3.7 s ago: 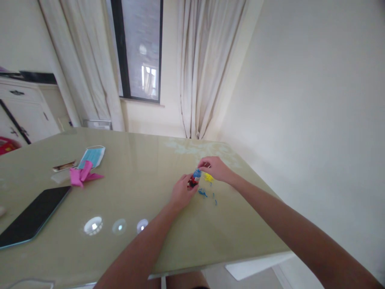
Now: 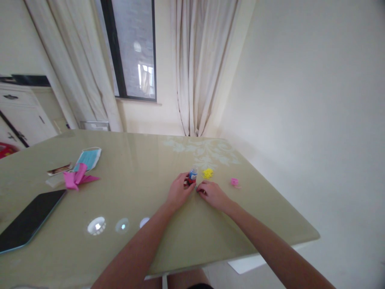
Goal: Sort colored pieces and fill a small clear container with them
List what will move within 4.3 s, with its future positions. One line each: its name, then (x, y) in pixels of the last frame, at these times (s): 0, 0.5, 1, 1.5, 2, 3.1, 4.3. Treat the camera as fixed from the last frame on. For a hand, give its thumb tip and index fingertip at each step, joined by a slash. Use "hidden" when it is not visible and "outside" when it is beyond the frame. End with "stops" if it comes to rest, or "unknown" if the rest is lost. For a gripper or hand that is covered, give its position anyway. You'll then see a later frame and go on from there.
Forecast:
bunch of blue bands: (200, 189) (202, 170) (195, 169) (194, 170) hidden hidden hidden
right hand: (200, 192)/(195, 194) (202, 171)/(201, 171) (196, 169)/(194, 165) (194, 166)/(194, 165) (209, 193)/(213, 192) (199, 184)/(198, 185) (199, 180)/(199, 181)

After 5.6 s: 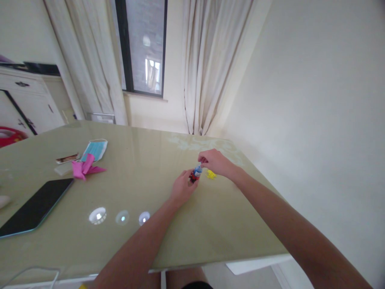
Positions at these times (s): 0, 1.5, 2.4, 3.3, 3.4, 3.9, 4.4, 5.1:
small clear bottle of colored bands: (196, 174) (226, 163) (222, 164) (209, 171) stops
left hand: (197, 180)/(196, 172) (202, 187)/(200, 174) (203, 165)/(203, 164) (214, 157)/(213, 158) (212, 159)/(213, 161) (212, 160)/(214, 161) (207, 163)/(217, 162) (212, 159)/(213, 161)
right hand: (202, 165)/(199, 164) (225, 159)/(227, 155) (221, 161)/(223, 156) (207, 170)/(207, 164) stops

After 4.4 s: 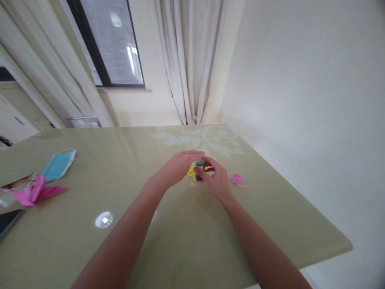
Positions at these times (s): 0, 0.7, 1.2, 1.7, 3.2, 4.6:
small clear bottle of colored bands: (200, 168) (199, 169) (200, 169) (201, 168) (208, 165) (202, 166)
bunch of yellow bands: (192, 171) (192, 171) (192, 171) (192, 171) (192, 171) (198, 161)
left hand: (192, 161)/(206, 157) (198, 155)/(200, 158) (198, 157)/(199, 162) (187, 164)/(202, 165) (184, 167)/(184, 169) (195, 157)/(198, 161)
right hand: (196, 167)/(198, 159) (194, 169)/(197, 160) (195, 168)/(197, 160) (196, 168)/(199, 157) (204, 162)/(208, 152) (198, 167)/(200, 157)

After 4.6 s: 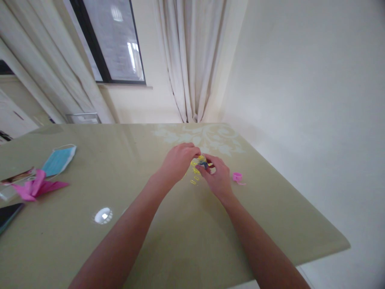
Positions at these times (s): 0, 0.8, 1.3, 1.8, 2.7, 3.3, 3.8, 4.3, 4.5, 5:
small clear bottle of colored bands: (202, 164) (201, 166) (202, 165) (201, 166) (202, 165) (206, 163) (210, 161) (212, 160) (212, 160) (207, 162)
bunch of yellow bands: (199, 159) (198, 161) (201, 158) (199, 160) (195, 168) (195, 168) (195, 168) (200, 171) (201, 169) (197, 153)
left hand: (195, 155)/(198, 159) (199, 155)/(200, 159) (196, 153)/(202, 156) (198, 154)/(200, 160) (185, 154)/(201, 153) (185, 151)/(199, 150) (180, 173)/(182, 174) (201, 174)/(203, 172) (199, 171)/(201, 175) (194, 152)/(196, 153)
right hand: (198, 165)/(201, 155) (196, 167)/(199, 157) (197, 164)/(200, 156) (196, 166)/(199, 156) (198, 163)/(202, 153) (202, 161)/(207, 151) (207, 157)/(212, 148) (208, 157)/(213, 148) (209, 156)/(214, 148) (202, 161)/(207, 152)

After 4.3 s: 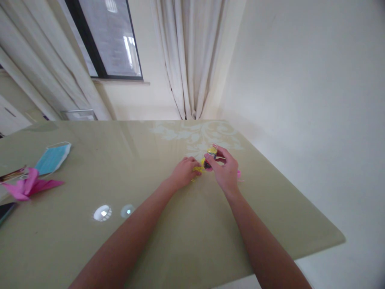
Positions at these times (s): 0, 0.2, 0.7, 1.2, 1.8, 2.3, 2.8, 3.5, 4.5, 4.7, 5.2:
small clear bottle of colored bands: (211, 157) (211, 157) (205, 159) (201, 162) (201, 162) (199, 162) (198, 163) (201, 162) (207, 163) stops
bunch of yellow bands: (199, 169) (200, 166) (196, 150) (199, 158) (200, 157) (198, 158) (195, 159) (198, 157) (203, 161) (204, 161) (207, 153)
left hand: (199, 171)/(202, 169) (198, 169)/(200, 172) (193, 149)/(195, 150) (192, 157)/(198, 159) (200, 152)/(206, 156) (200, 152)/(203, 154) (198, 151)/(201, 154) (185, 158)/(203, 157) (190, 162)/(201, 165) (189, 164)/(202, 167) (192, 148)/(203, 145)
right hand: (207, 154)/(212, 145) (208, 154)/(213, 145) (201, 158)/(206, 149) (196, 163)/(198, 154) (195, 162)/(199, 154) (195, 163)/(198, 153) (194, 164)/(197, 153) (197, 161)/(201, 151) (198, 162)/(204, 154) (198, 162)/(203, 156) (204, 156)/(209, 147)

